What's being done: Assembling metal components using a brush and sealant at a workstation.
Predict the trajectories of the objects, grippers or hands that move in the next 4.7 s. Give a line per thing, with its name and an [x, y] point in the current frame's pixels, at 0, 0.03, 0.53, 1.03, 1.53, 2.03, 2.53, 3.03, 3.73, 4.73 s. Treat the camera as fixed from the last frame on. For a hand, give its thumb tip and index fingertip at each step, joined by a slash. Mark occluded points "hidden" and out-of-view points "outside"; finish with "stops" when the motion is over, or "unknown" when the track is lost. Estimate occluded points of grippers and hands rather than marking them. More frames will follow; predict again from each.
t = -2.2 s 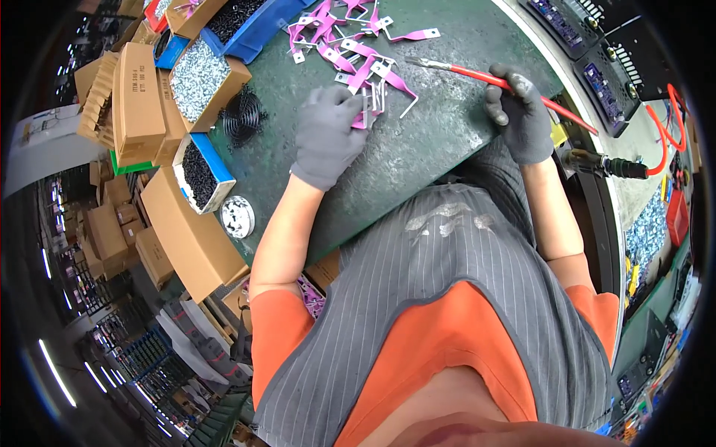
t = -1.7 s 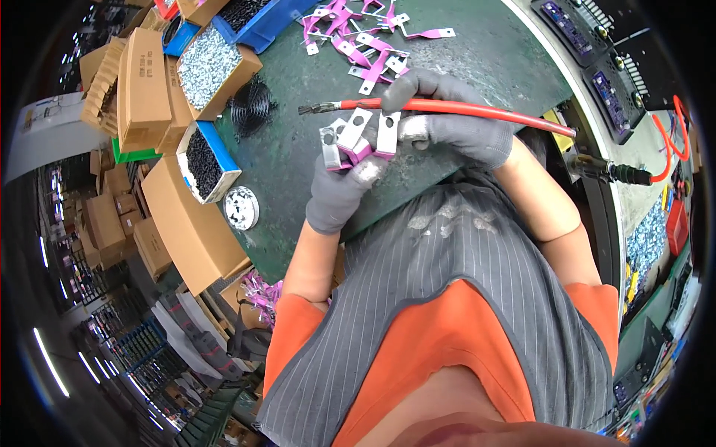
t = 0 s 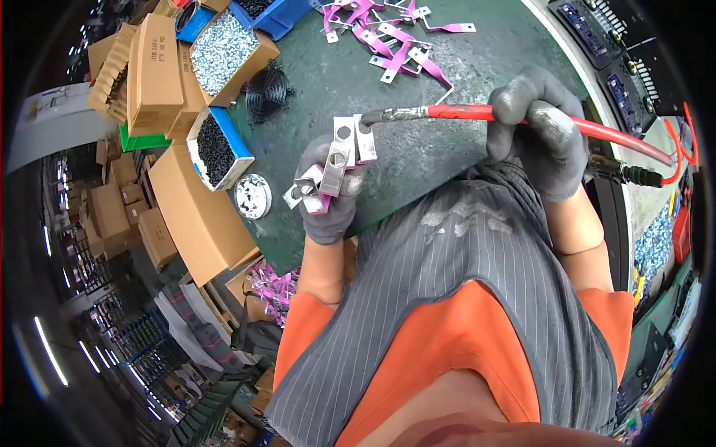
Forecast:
red-handled brush: [517, 114] [519, 114] [514, 132] [511, 146] [516, 137] [531, 68] [527, 81] [529, 64] [539, 67] outside
bunch of pink metal brackets: [335, 165] [335, 165] [346, 174] [351, 174] [342, 167] [279, 41] outside hidden hidden hidden
bunch of pink metal brackets: hidden hidden hidden hidden [413, 61] [413, 61] [413, 61] [413, 61] [403, 63] [316, 166]
left hand: [362, 168]/[345, 150] [364, 169]/[347, 149] [367, 161]/[351, 148] [377, 173]/[360, 157] [367, 165]/[345, 149] [292, 46]/[279, 32] outside [426, 79]/[441, 59] [407, 64]/[398, 52] [318, 162]/[326, 152]
right hand: [544, 117]/[503, 116] [545, 111]/[503, 110] [542, 135]/[505, 135] [521, 176]/[504, 166] [530, 172]/[517, 163] [546, 68]/[527, 66] [536, 78]/[518, 77] [548, 65]/[526, 58] [555, 66]/[535, 57] outside

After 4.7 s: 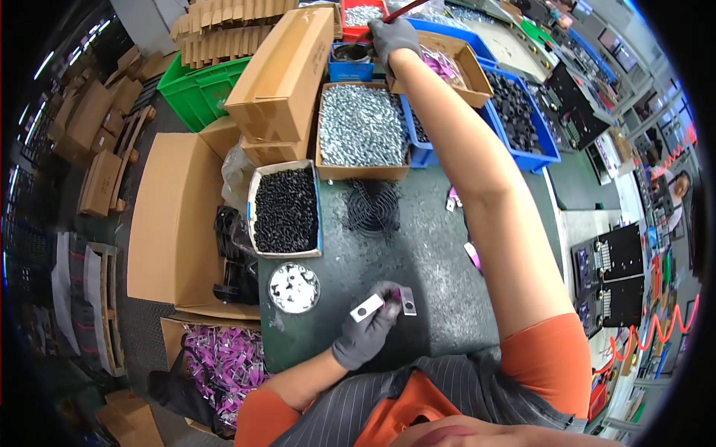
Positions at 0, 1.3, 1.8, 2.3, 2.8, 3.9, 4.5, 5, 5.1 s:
red-handled brush: [392, 17] [490, 151] [393, 53] [410, 64] [530, 291] [542, 373] [555, 307] [566, 324] [566, 333]
bunch of pink metal brackets: [386, 302] [360, 271] [361, 287] [359, 290] [370, 304] [430, 311] [472, 260] [471, 272] [462, 285]
left hand: [398, 303]/[403, 296] [380, 273]/[384, 259] [379, 286]/[381, 278] [378, 290]/[383, 279] [385, 295]/[385, 279] [435, 312]/[442, 300] [474, 261]/[488, 249] [478, 282]/[483, 271] [476, 296]/[477, 288]
right hand: [372, 21]/[380, 24] [506, 147]/[498, 149] [388, 37]/[373, 42] [414, 53]/[397, 56] [577, 271]/[552, 283] [560, 380]/[546, 373] [575, 300]/[564, 304] [579, 320]/[567, 322] [577, 334]/[568, 332]

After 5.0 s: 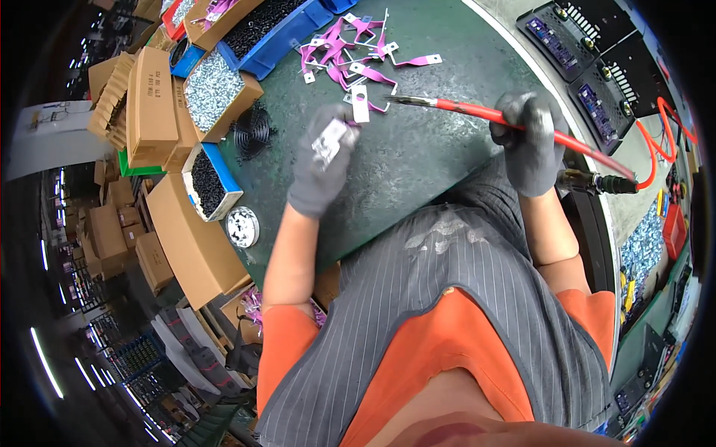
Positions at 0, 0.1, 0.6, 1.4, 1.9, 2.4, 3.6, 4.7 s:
red-handled brush: [517, 121] [502, 135] [503, 157] [507, 144] [518, 136] [526, 131] [475, 74] [487, 138]
bunch of pink metal brackets: [342, 127] [338, 146] [345, 166] [349, 158] [349, 122] [347, 104] [306, 133] [334, 178]
left hand: [354, 132]/[354, 118] [357, 148]/[359, 138] [363, 156]/[360, 149] [370, 157]/[364, 143] [367, 127]/[358, 102] [360, 99]/[357, 79] [342, 132]/[335, 115] [355, 171]/[348, 154]
right hand: [535, 106]/[521, 117] [523, 129]/[510, 132] [525, 158]/[513, 157] [519, 129]/[508, 138] [529, 127]/[514, 139] [548, 115]/[523, 122] [449, 62]/[439, 45] [514, 156]/[487, 155]

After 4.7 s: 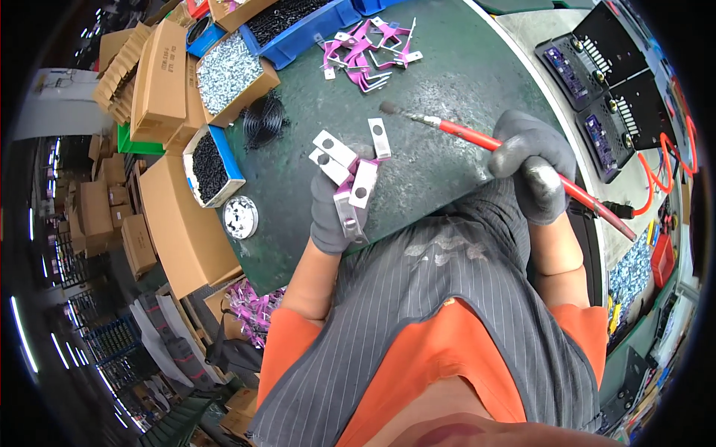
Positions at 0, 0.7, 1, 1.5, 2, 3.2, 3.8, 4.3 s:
red-handled brush: [512, 153] [506, 176] [508, 154] [490, 128] [494, 121] [497, 108] [485, 148] [503, 148]
bunch of pink metal brackets: [352, 174] [345, 181] [338, 162] outside outside hidden hidden hidden
bunch of pink metal brackets: hidden hidden hidden [335, 55] [335, 55] [348, 96] [377, 151] [352, 125]
left hand: [370, 171]/[367, 153] [354, 175]/[357, 154] [350, 157]/[352, 140] outside outside [351, 102]/[356, 85] [373, 143]/[378, 135] [354, 115]/[354, 106]
right hand: [539, 172]/[508, 169] [519, 189]/[498, 188] [524, 153]/[502, 168] [496, 122]/[479, 130] [503, 115]/[483, 124] [520, 104]/[495, 99] [514, 140]/[504, 143] [519, 145]/[503, 138]

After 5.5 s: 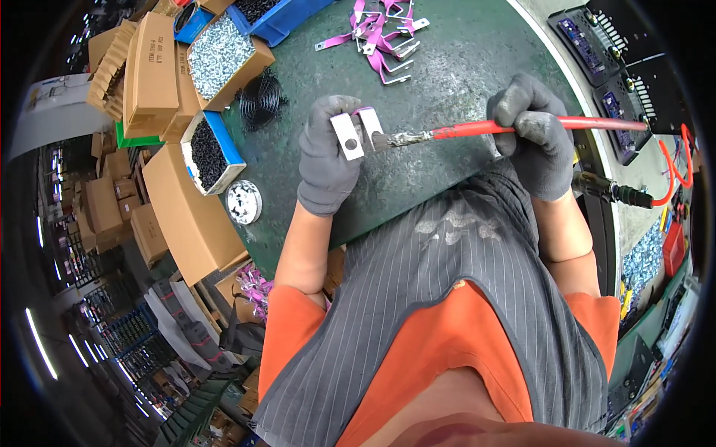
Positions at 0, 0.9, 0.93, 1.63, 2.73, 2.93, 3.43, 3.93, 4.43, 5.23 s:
red-handled brush: [509, 126] [514, 104] [511, 102] [490, 138] [516, 97] [518, 96] [501, 113] [508, 140] [523, 133] [452, 108]
bunch of pink metal brackets: [358, 131] [331, 40] [334, 40] [344, 126] [338, 25] [346, 43] [350, 109] [351, 123] [352, 115] [323, 138]
left hand: [363, 122]/[352, 103] [336, 45]/[331, 30] [335, 39]/[331, 25] [359, 125]/[350, 98] [334, 21]/[342, 8] [342, 43]/[350, 28] [362, 115]/[350, 87] [362, 126]/[351, 97] [367, 124]/[351, 96] [352, 143]/[342, 126]
right hand: [526, 117]/[509, 118] [517, 100]/[504, 98] [515, 99]/[501, 97] [512, 164]/[501, 148] [523, 100]/[510, 90] [526, 101]/[514, 90] [527, 126]/[513, 114] [528, 163]/[518, 151] [515, 145]/[507, 141] [434, 115]/[416, 94]

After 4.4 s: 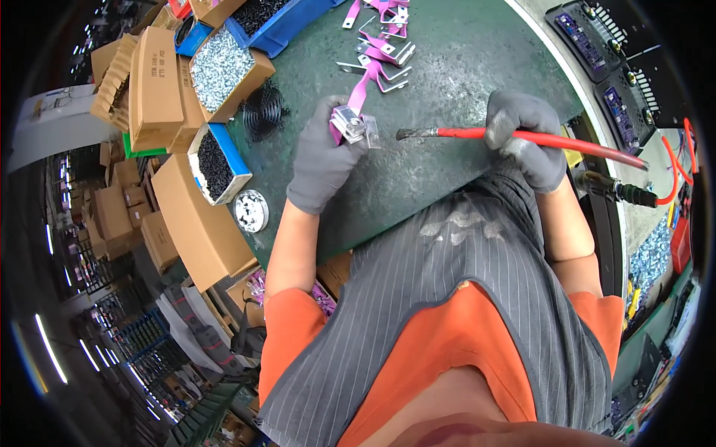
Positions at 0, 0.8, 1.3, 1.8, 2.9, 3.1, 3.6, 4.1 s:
red-handled brush: [521, 136] [450, 113] [484, 114] [491, 159] [506, 146] [492, 119] [494, 93] [495, 83]
bunch of pink metal brackets: [352, 124] [324, 148] [370, 166] [341, 172] [337, 161] [324, 143] outside outside
left hand: [367, 131]/[351, 104] [354, 151]/[343, 134] [376, 158]/[361, 146] [361, 167]/[341, 144] [350, 158]/[331, 140] [341, 142]/[322, 123] outside [335, 16]/[310, 30]
right hand: [513, 150]/[505, 145] [432, 121]/[413, 101] [509, 115]/[488, 101] [541, 174]/[532, 163] [530, 170]/[530, 158] [519, 151]/[512, 137] [499, 97]/[488, 91] [504, 87]/[490, 80]

